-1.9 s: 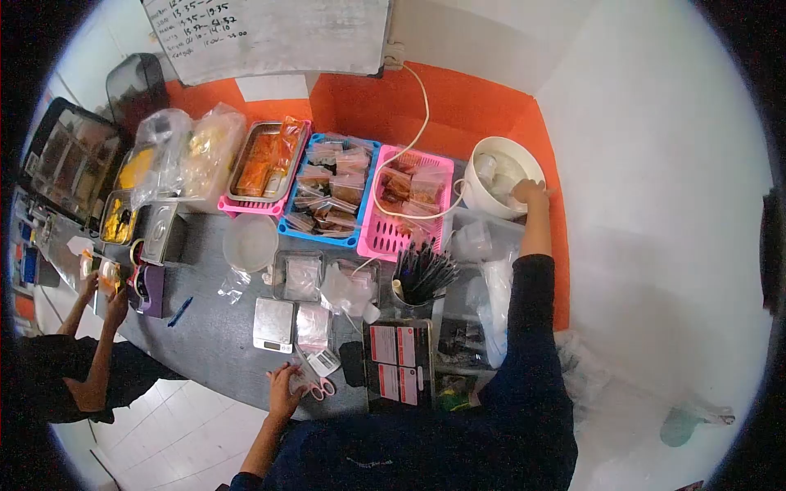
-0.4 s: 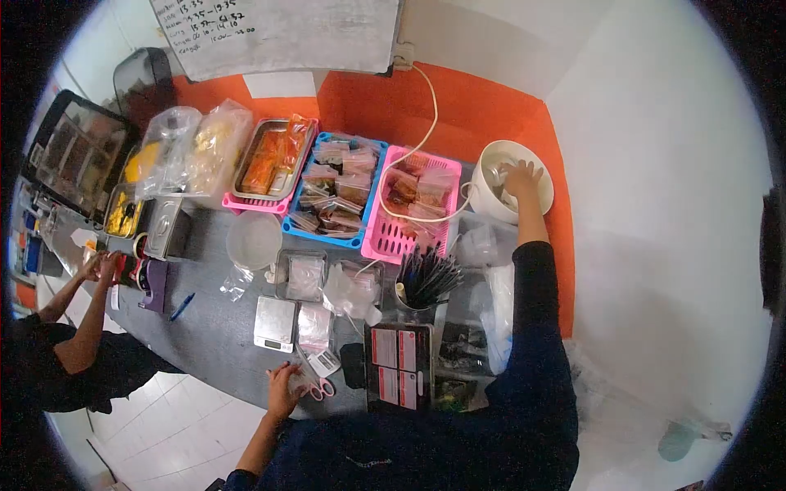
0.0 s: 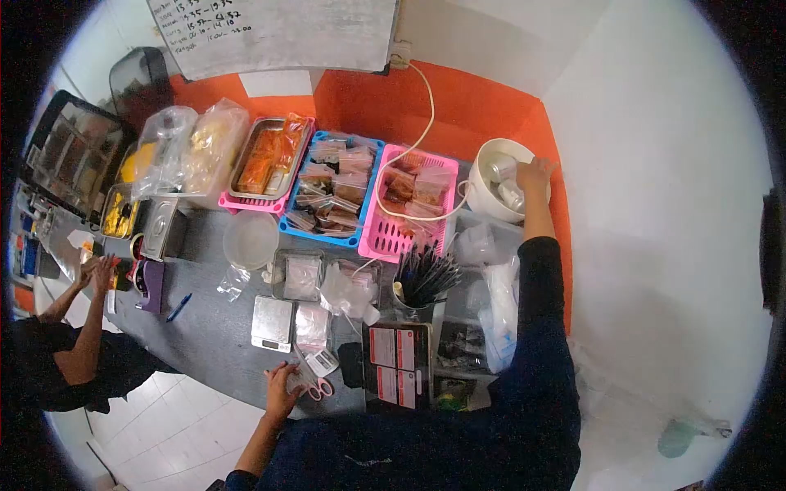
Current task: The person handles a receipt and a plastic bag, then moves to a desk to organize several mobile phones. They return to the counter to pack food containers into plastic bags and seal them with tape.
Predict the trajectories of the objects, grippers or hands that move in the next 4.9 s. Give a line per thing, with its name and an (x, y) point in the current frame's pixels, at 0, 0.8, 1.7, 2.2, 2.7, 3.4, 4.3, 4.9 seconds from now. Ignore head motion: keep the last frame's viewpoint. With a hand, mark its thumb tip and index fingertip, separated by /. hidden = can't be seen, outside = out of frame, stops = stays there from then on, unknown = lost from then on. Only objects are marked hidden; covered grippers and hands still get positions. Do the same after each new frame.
large clear plastic bag: hidden hidden hidden hidden (430, 438) outside (311, 431) (285, 421)
smaller clear plastic bag: hidden hidden hidden hidden hidden hidden (472, 403) (535, 433)
left hand: (302, 389)/(295, 368) (303, 390)/(295, 369) (306, 394)/(305, 376) (310, 393)/(302, 374) (413, 481)/(432, 474) (414, 482)/(432, 462) (233, 409)/(242, 404) (252, 408)/(259, 403)
right hand: (524, 171)/(520, 165) (519, 191)/(524, 187) (395, 474)/(394, 470) (425, 474)/(427, 467) (463, 426)/(454, 420) outside (498, 400)/(493, 387) (610, 427)/(586, 435)

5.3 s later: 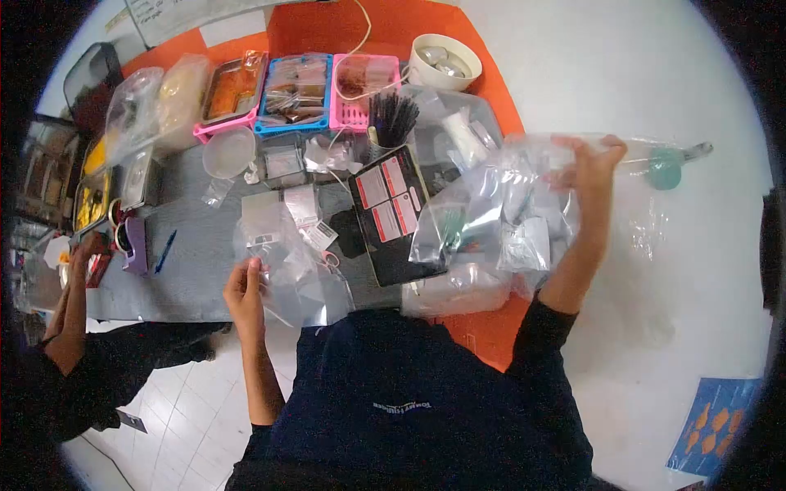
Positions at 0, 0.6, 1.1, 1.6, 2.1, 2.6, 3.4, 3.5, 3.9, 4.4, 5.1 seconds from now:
large clear plastic bag: (289, 273) (279, 288) (242, 293) (232, 270) (214, 272) (219, 297) (156, 282) (157, 290) (162, 291) (179, 290) (202, 281)
smaller clear plastic bag: (491, 215) (339, 139) (318, 167) (318, 167) (318, 167) (318, 167) (316, 154) (309, 153) (292, 142) (295, 155) (326, 96)
left hand: (254, 263)/(261, 263) (232, 298)/(240, 294) (242, 297)/(241, 298) (203, 274)/(195, 264) (165, 270)/(160, 264) (165, 276)/(163, 288) (123, 301)/(115, 291) (125, 306)/(120, 299) (127, 310)/(122, 309) (145, 298)/(146, 301) (172, 272)/(174, 272)
right hand: (579, 137)/(589, 137) (337, 126)/(345, 101) (287, 245)/(291, 242) (287, 268)/(292, 262) (281, 257)/(296, 263) (301, 285)/(300, 282) (317, 186)/(320, 162) (303, 175)/(307, 148) (298, 126)/(301, 121) (299, 150)/(307, 139) (334, 99)/(334, 91)

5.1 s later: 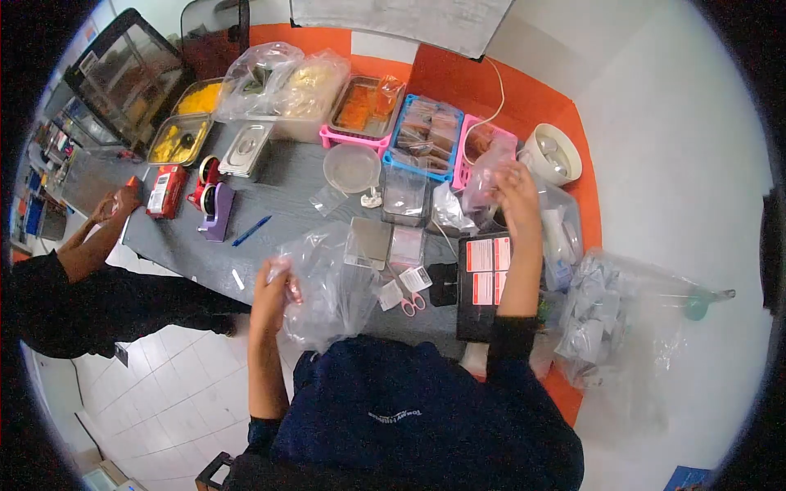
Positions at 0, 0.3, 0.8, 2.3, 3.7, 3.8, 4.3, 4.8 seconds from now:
large clear plastic bag: (322, 288) (366, 293) (397, 299) (398, 292) (387, 302) (380, 306) (358, 304) (341, 300)
smaller clear plastic bag: (489, 174) (402, 290) hidden hidden hidden hidden hidden hidden
stack of red food boxes with label: (166, 190) (166, 190) (166, 190) (166, 190) (166, 190) (166, 190) (269, 255) (304, 264)
left hand: (291, 269)/(292, 268) (336, 248)/(341, 242) (349, 276)/(344, 257) (351, 285)/(352, 281) (335, 302)/(316, 276) (334, 307)/(313, 282) (288, 284)/(306, 293) (268, 270)/(277, 275)
right hand: (498, 184)/(500, 176) (408, 301)/(407, 298) (388, 314)/(376, 308) (473, 189)/(473, 179) (421, 317)/(416, 312) (410, 321)/(406, 318) (271, 250)/(264, 238) (263, 234)/(275, 247)

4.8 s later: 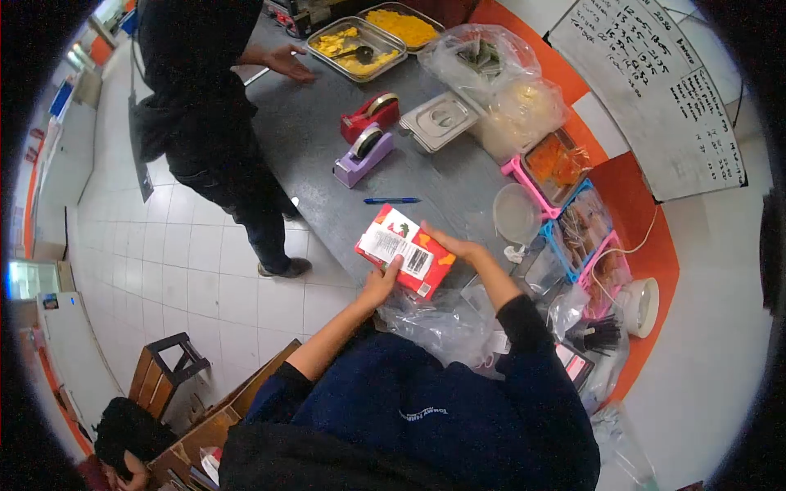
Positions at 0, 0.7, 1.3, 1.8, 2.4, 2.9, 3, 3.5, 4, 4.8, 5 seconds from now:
large clear plastic bag: (440, 325) (432, 333) (432, 333) (407, 311) (442, 287) (461, 295) (449, 288) (421, 261) (410, 265) (451, 255) (433, 275)
stack of red food boxes with label: (404, 252) (413, 260) (428, 271) (479, 284) (445, 314) (439, 296) (436, 291) (420, 256) (420, 256) (441, 265) (438, 270)
left hand: (396, 259)/(391, 260) (413, 260)/(403, 258) (412, 277)/(408, 270) (405, 271)/(404, 277) (463, 255)/(471, 243) (447, 272)/(443, 242) (412, 249)/(408, 232) (376, 264)/(374, 266) (390, 272)/(370, 226) (466, 270)/(482, 235) (440, 365)/(478, 339)
right hand: (420, 227)/(414, 241) (380, 210)/(397, 172) (445, 260)/(447, 237) (506, 279)/(478, 260) (464, 308)/(448, 277) (472, 329)/(457, 310) (469, 314)/(454, 297) (440, 267)/(441, 265) (367, 331)/(374, 327) (441, 279)/(486, 252) (406, 263)/(458, 248)

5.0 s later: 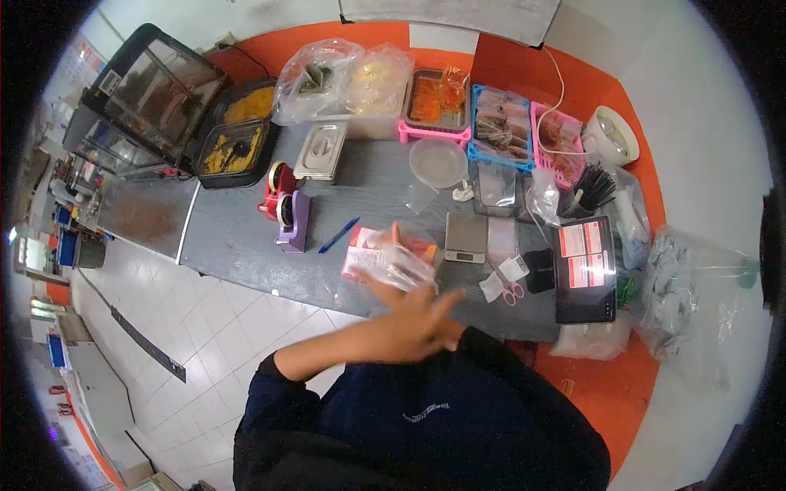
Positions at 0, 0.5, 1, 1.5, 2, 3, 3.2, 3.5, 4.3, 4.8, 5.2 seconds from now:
large clear plastic bag: (391, 264) (404, 277) (423, 249) (419, 251) (384, 260) (387, 267) (389, 269) (384, 271) (380, 265) stops
stack of red food boxes with label: (389, 258) (407, 265) (440, 247) (421, 241) (385, 267) stops
left hand: (430, 328)/(441, 283) (419, 297)/(443, 253) (415, 195)/(432, 204) (378, 231)/(378, 209) (365, 253)/(373, 259) (369, 273)/(372, 260) (371, 271)/(376, 253) (372, 277)/(376, 254) (370, 255)/(369, 254) (385, 263)/(378, 259) (389, 267)/(384, 262)
right hand: (361, 272)/(389, 229) (382, 284)/(375, 256) (482, 258)/(521, 235) (443, 225)/(449, 198) (510, 167)/(512, 163) (477, 174)/(476, 171) (393, 243)/(389, 239) (387, 251)/(386, 243) (383, 269)/(377, 259) (394, 258)/(392, 254) (400, 256)/(395, 251)

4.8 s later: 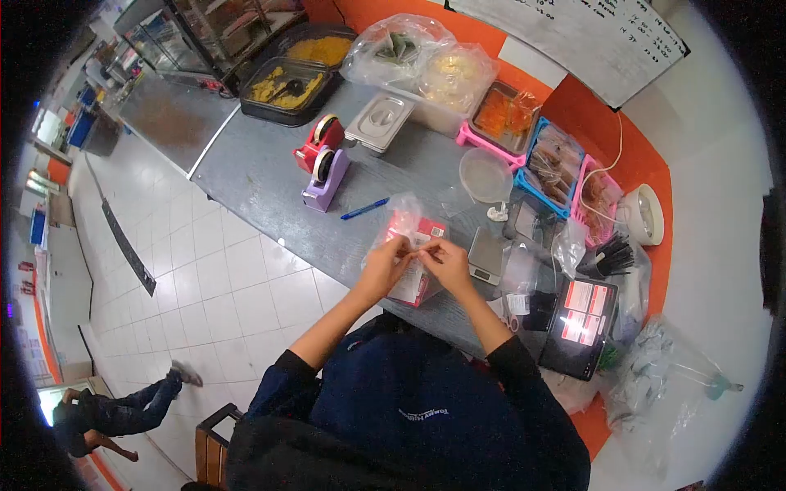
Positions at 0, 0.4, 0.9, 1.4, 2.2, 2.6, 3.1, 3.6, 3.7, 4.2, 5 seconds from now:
large clear plastic bag: (408, 253) (409, 252) (412, 254) (399, 257) (293, 480) (304, 490) outside stops
stack of red food boxes with label: (411, 258) (411, 258) (411, 258) (398, 258) (298, 475) (307, 486) outside stops
left hand: (413, 255)/(407, 249) (417, 261)/(414, 254) (417, 254)/(413, 247) (391, 257)/(384, 252) outside outside outside outside outside outside outside
right hand: (422, 253)/(423, 249) (428, 253)/(424, 247) (432, 249)/(431, 246) (419, 214)/(417, 211) (298, 206)/(298, 207) (300, 204)/(303, 202) (305, 187)/(317, 174) (297, 210)/(309, 205) (298, 211)/(311, 206) (296, 225)/(304, 214) outside

